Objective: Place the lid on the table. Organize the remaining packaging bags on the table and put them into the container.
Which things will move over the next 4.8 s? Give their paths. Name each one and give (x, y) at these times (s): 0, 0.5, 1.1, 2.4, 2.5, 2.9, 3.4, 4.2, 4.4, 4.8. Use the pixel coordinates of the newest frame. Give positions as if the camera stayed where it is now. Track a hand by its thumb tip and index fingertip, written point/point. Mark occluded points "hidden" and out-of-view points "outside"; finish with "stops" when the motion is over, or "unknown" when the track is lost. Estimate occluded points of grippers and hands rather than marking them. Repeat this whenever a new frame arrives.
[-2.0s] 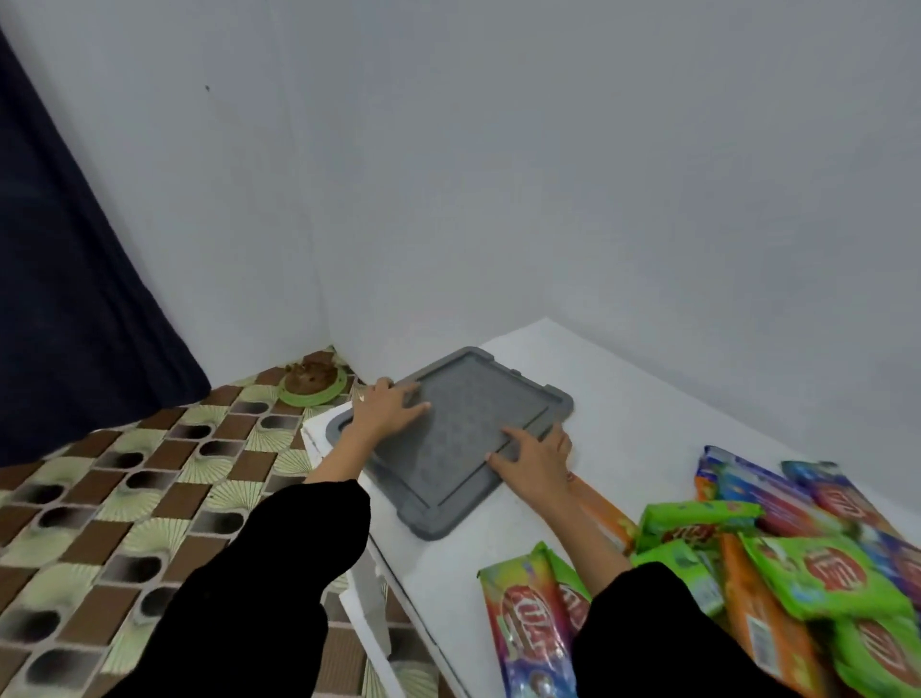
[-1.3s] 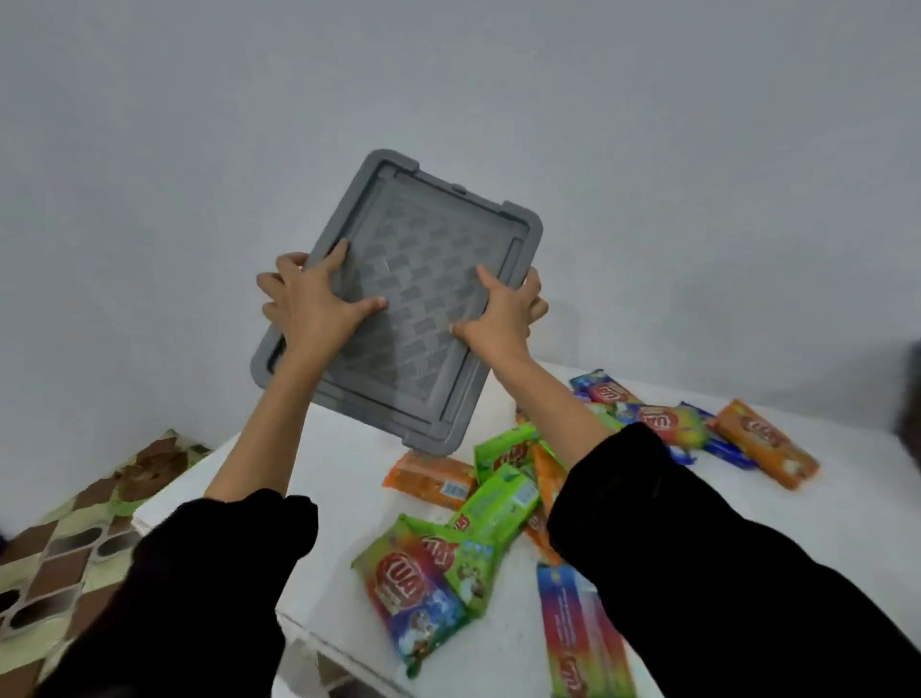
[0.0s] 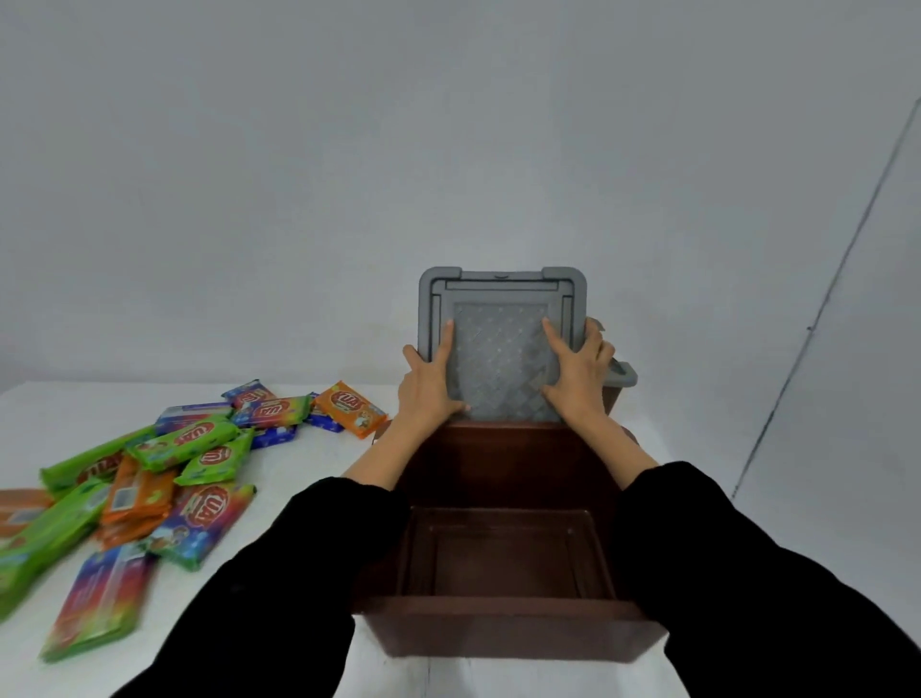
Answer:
rainbow snack packet: outside outside outside outside outside (106, 431) (417, 421) (467, 523) (469, 524) (458, 529)
green snack packet: (183, 442) (183, 442) hidden (187, 450) (195, 451) (262, 382) (540, 429) (544, 533) (543, 537) (546, 559)
left hand: (469, 409)/(449, 318) (470, 402)/(447, 313) (244, 387)/(223, 341) outside outside (133, 439)/(119, 385) (433, 453)/(470, 408) (462, 546)/(490, 497) (465, 543)/(491, 496) (465, 456)/(471, 434)
right hand: (546, 382)/(548, 316) (530, 382)/(543, 322) (300, 385)/(306, 328) (201, 469)/(165, 437) (204, 472)/(181, 437) (268, 404)/(242, 345) (534, 446)/(526, 377) (565, 548)/(532, 485) (552, 542)/(520, 492) (502, 477)/(494, 457)

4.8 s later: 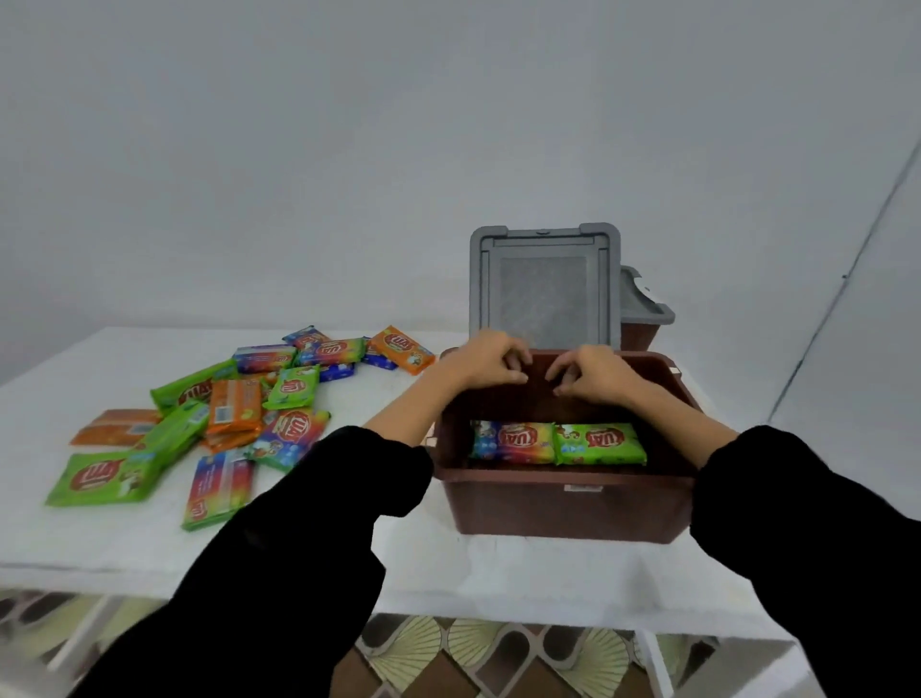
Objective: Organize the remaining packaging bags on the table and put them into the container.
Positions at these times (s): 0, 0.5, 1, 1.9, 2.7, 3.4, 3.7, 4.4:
green snack packet: (173, 430) (177, 426) (181, 421) (255, 321) (526, 418) (525, 432) (513, 438) (513, 438)
green snack packet: (292, 387) (292, 387) (283, 391) (376, 304) (605, 430) (596, 433) (602, 440) (602, 440)
left hand: (523, 376)/(527, 360) (209, 392)/(209, 382) (204, 442)/(164, 416) (272, 361)/(261, 302) (520, 442)/(542, 394) (521, 452)/(533, 406) (464, 337)/(462, 331) (164, 475)/(148, 456)
right hand: (556, 396)/(548, 381) (307, 372)/(298, 355) (262, 392)/(279, 375) (364, 314)/(361, 274) (623, 462)/(568, 402) (597, 451)/(563, 410) (496, 363)/(481, 324) (315, 459)/(256, 438)

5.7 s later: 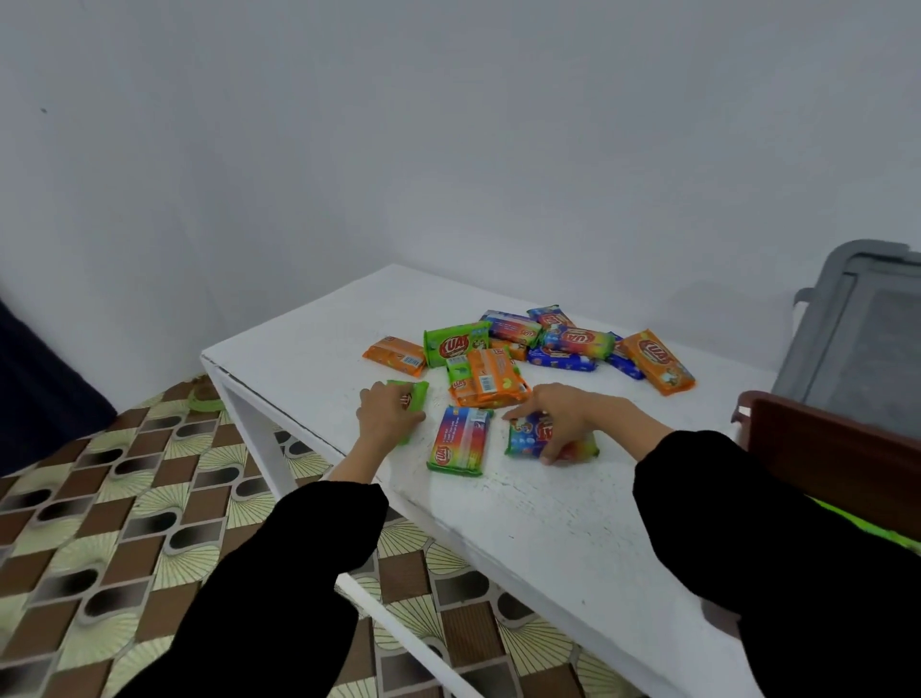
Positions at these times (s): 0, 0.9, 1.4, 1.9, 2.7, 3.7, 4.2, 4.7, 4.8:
green snack packet: (407, 403) (885, 446) (847, 531) (840, 525) (827, 523) stops
rainbow snack packet: (551, 438) outside outside outside outside stops
green snack packet: (456, 343) (456, 343) (456, 343) (456, 343) (456, 343) (468, 335) (536, 288) (785, 345) (811, 392)
rainbow snack packet: (576, 340) (576, 340) (576, 340) (576, 340) hidden (563, 342) (634, 295) (917, 367) outside
left hand: (425, 414)/(414, 392) (858, 474)/outside (845, 545)/(907, 514) (816, 544)/(890, 512) (670, 335)/(671, 323) (474, 347)/(470, 324) (543, 306)/(547, 274) (801, 375)/(824, 337) (841, 429)/(866, 389)
right hand: (534, 457)/(501, 413) outside outside outside (748, 361)/(741, 320) (564, 352)/(550, 327) (620, 306)/(608, 271) (889, 386)/(846, 312) outside/(884, 364)

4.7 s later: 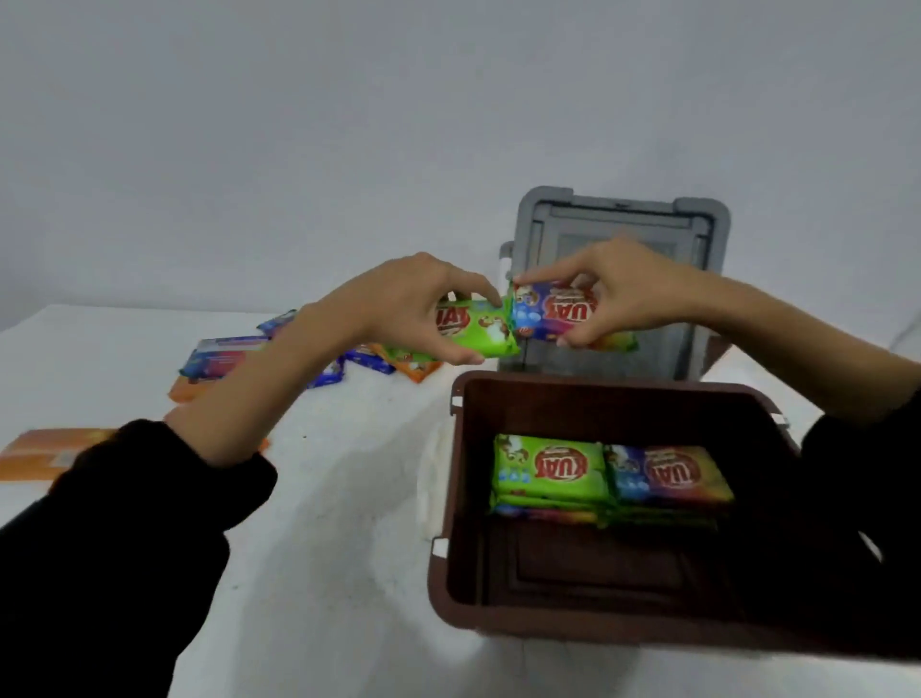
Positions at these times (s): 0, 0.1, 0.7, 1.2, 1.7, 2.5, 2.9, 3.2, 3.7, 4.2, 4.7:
green snack packet: (463, 328) (497, 371) (552, 468) (562, 466) (546, 473) stops
rainbow snack packet: (571, 314) (621, 358) (651, 472) (655, 469) (675, 478) stops
blue snack packet: (325, 374) (325, 374) (325, 374) (325, 374) (325, 374) (312, 369) (317, 347) (342, 289) (528, 378) (559, 455) (559, 452)
orange snack packet: (413, 363) (413, 363) (413, 363) (413, 363) (413, 363) (406, 350) (409, 329) (452, 272) (656, 384) (657, 464) (652, 455)
left hand: (483, 356)/(501, 304) (525, 401)/(542, 346) (569, 490)/(590, 427) (586, 491)/(608, 427) (553, 391)/(548, 372) (313, 386)/(327, 343) (322, 366)/(336, 322) (350, 317)/(373, 267) (540, 410)/(578, 355) (574, 477)/(609, 415) (574, 480)/(611, 416)
right hand: (553, 342)/(509, 276) (599, 390)/(548, 319) (620, 491)/(577, 418) (633, 491)/(596, 427) (554, 390)/(535, 355) (387, 368)/(377, 315) (390, 344)/(376, 292) (429, 290)/(412, 222) (664, 422)/(598, 333) (677, 496)/(602, 415) (651, 472)/(600, 412)

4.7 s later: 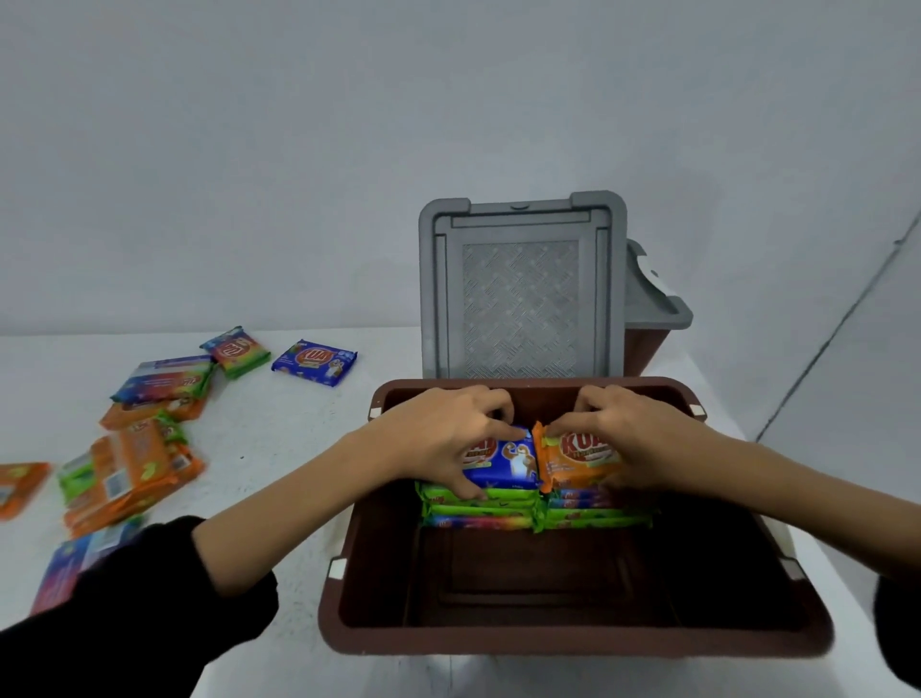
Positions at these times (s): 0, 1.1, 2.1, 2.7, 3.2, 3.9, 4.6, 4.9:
rainbow snack packet: (164, 379) (164, 379) (164, 353) (347, 336) (504, 526) (496, 574) (486, 566) (486, 566)
blue snack packet: (314, 361) (314, 361) (299, 341) (489, 322) (614, 554) (584, 569) (601, 560) (601, 560)
left hand: (499, 487)/(538, 418) (200, 349)/(214, 321) (179, 366)/(197, 335) (369, 366)/(411, 291) (487, 587)/(527, 484) (484, 566)/(510, 533) (505, 484)/(517, 478) (298, 311)/(307, 306)
right hand: (577, 473)/(527, 415) (282, 327)/(259, 289) (287, 353)/(276, 315) (473, 355)/(432, 263) (626, 590)/(539, 495) (594, 578)/(531, 517) (515, 490)/(493, 470) (325, 321)/(302, 281)

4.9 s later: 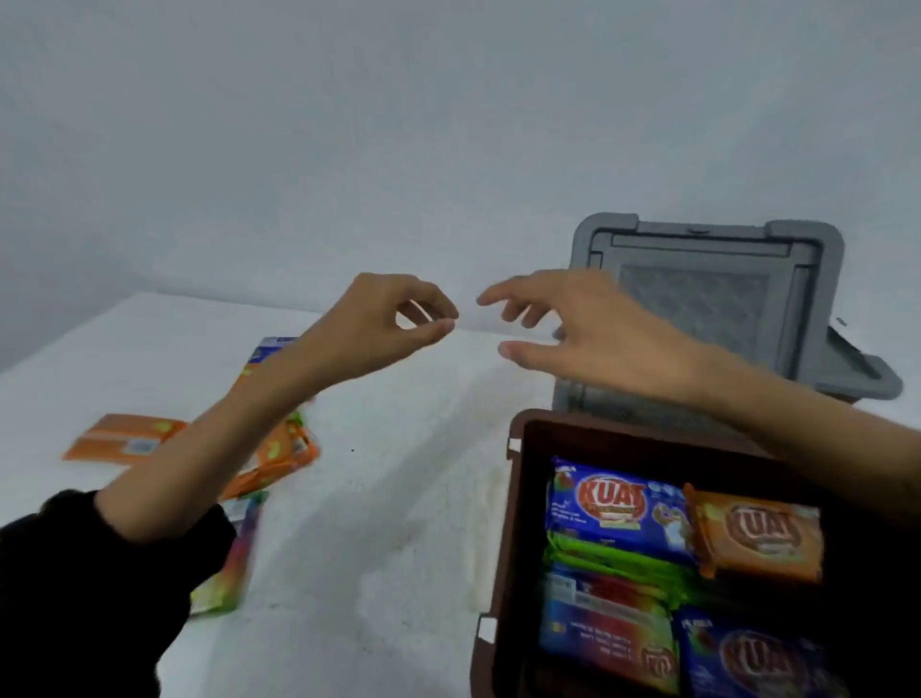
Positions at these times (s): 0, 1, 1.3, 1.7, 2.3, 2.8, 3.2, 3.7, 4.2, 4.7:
blue snack packet: (273, 350) (306, 344) (304, 342) (311, 285) (540, 335) (666, 616) (647, 651) (651, 647) (648, 650) (636, 664)
rainbow snack packet: (352, 336) (349, 329) (347, 327) (371, 305) (693, 383) (802, 620) (784, 678) (773, 680) (793, 694) outside
left hand: (452, 324)/(458, 318) (312, 344)/(298, 323) (314, 351)/(306, 324) (330, 300)/(307, 268) (570, 363)/(543, 292) (697, 677)/(683, 579) (644, 688)/(661, 587) (642, 654)/(672, 582) (642, 650)/(686, 596) (382, 402)/(384, 367)
right hand: (490, 345)/(468, 296) (356, 349)/(350, 317) (350, 346)/(346, 316) (362, 319)/(366, 279) (655, 401)/(628, 306) outside/(734, 563) outside/(707, 603) (763, 691)/(671, 596) (748, 696)/(673, 593) (495, 445)/(457, 357)

